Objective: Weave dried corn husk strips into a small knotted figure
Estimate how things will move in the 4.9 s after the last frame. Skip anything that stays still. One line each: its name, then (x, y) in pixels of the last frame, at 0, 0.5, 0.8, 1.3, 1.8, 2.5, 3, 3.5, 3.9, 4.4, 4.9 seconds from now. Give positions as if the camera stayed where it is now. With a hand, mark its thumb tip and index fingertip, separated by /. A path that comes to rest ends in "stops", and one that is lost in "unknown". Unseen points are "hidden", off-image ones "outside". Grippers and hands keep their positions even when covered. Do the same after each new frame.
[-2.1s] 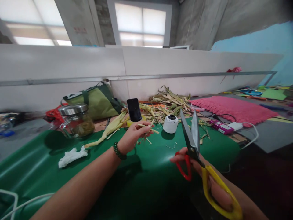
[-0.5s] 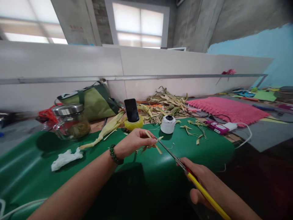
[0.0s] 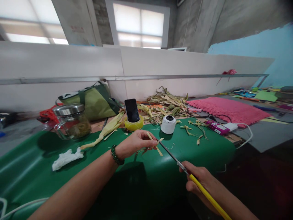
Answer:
red and yellow handled scissors: (189, 175) (193, 180) (195, 182) (193, 181) (193, 180) (195, 181) (203, 173) (192, 179) (191, 179) (190, 178) (203, 165)
small knotted husk figure: (152, 141) (150, 139) (151, 139) (153, 141) (153, 141) (154, 141) (151, 138) (152, 132) (155, 135) (155, 136) (150, 130)
left hand: (160, 143)/(156, 145) (158, 142)/(155, 139) (158, 143)/(154, 139) (160, 145)/(155, 141) (161, 144)/(155, 140) (159, 142)/(155, 139) (158, 139)/(150, 136) (154, 134)/(149, 119) (158, 140)/(158, 127) (159, 140)/(158, 131) (155, 134)/(150, 128)

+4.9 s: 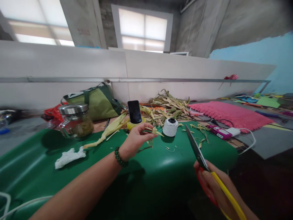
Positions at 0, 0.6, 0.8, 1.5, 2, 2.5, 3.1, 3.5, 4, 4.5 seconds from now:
red and yellow handled scissors: (206, 169) (195, 141) (195, 138) (193, 142) stops
small knotted husk figure: (153, 131) (143, 131) (145, 131) (142, 123) (140, 124) (133, 124) (144, 126) (147, 126) (144, 127) (143, 128)
left hand: (158, 136)/(153, 129) (148, 124)/(144, 121) (147, 124)/(142, 120) (146, 122)/(140, 121) (144, 124)/(139, 125) (136, 117)/(131, 120) (146, 124)/(145, 129) (140, 120)/(141, 126) (145, 124)/(144, 124) (146, 129)/(139, 125)
right hand: (197, 168)/(192, 169) (195, 145)/(195, 137) (194, 141)/(197, 137) (142, 131)/(144, 135) (138, 134)/(140, 136) (132, 147)/(139, 152) (146, 122)/(147, 121) (150, 116)/(150, 118) (146, 125)/(144, 122) (143, 128)/(142, 124)

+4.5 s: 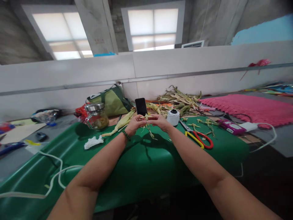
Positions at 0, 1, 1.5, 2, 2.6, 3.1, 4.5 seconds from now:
small knotted husk figure: (147, 122) (160, 123) hidden hidden hidden hidden hidden
thin husk strip with thread: hidden (147, 130) (149, 130) (149, 130) (154, 135) (151, 137) (151, 137)
whole corn husk with stalk: (123, 123) (123, 123) (123, 123) (123, 123) (123, 123) (124, 119) (141, 105)
left hand: (149, 122)/(144, 119) (142, 117)/(140, 121) (145, 125)/(145, 128) (141, 122)/(139, 125) (112, 106)/(117, 107) (123, 125)/(120, 123) (140, 112)/(140, 119)
right hand: (147, 121)/(146, 118) (160, 120)/(161, 124) (214, 110)/(212, 113) (145, 110)/(146, 114) (151, 132)/(150, 134) (142, 126)/(143, 129) (141, 113)/(143, 117)

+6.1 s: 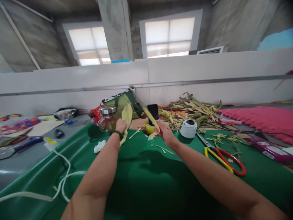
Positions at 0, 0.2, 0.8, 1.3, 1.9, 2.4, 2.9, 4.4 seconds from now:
red and yellow handled scissors: (217, 155) (217, 155) (217, 155) (217, 155) (217, 155) (217, 155) (217, 155) (213, 165)
whole corn husk with stalk: (126, 119) (138, 125) stops
single pointed corn husk leaf: (152, 119) (160, 119) (161, 116) (159, 115) (151, 119) (145, 120) (168, 152) (154, 150)
left hand: (128, 115)/(125, 113) (137, 116)/(137, 117) (157, 127)/(159, 132) (158, 128)/(156, 129) (152, 121)/(150, 120) (147, 114)/(147, 120) (148, 113)/(145, 112) (169, 137)/(164, 145)
right hand: (156, 121)/(154, 128) (155, 121)/(151, 126) (156, 124)/(157, 120) (154, 126)/(156, 122) (155, 125)/(157, 127) (155, 129)/(156, 123) (187, 148)/(188, 150) (212, 185)/(202, 163)

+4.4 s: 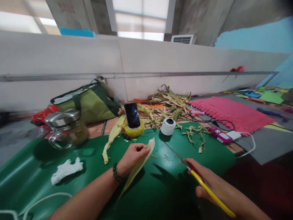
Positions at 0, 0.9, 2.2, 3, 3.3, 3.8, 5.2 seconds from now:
red and yellow handled scissors: (193, 171) (187, 182) (191, 154) stops
single pointed corn husk leaf: (138, 166) (139, 177) (133, 126) (133, 132) (126, 129) (128, 129) (132, 138)
left hand: (154, 148)/(148, 155) (159, 159)/(152, 168) unknown
right hand: (194, 192)/(182, 164) (183, 191)/(182, 188) (137, 126)/(140, 128) (135, 138)/(137, 140) (134, 137)/(135, 139) (133, 138)/(136, 141) (135, 138)/(140, 144)

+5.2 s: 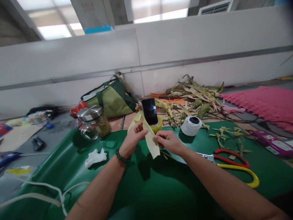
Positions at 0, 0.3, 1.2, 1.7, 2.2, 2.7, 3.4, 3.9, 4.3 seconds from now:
single pointed corn husk leaf: (150, 136) (149, 142) (154, 129) (153, 129) (153, 130) (152, 130) (143, 134) (151, 132) (152, 135)
left hand: (149, 129)/(147, 126) (140, 122)/(140, 128) (155, 137)/(152, 139) (155, 136)/(153, 141) (155, 137)/(153, 139) (155, 138)/(153, 140) (143, 134)/(144, 136) (158, 141)/(156, 144) (154, 139)/(158, 143)
right hand: (153, 137)/(158, 144) (151, 141)/(158, 148) (154, 137)/(154, 139) (154, 134)/(156, 139) (153, 137)/(154, 138) (154, 137)/(155, 140) (181, 138)/(181, 144) (149, 141)/(157, 147) (152, 147)/(164, 148)

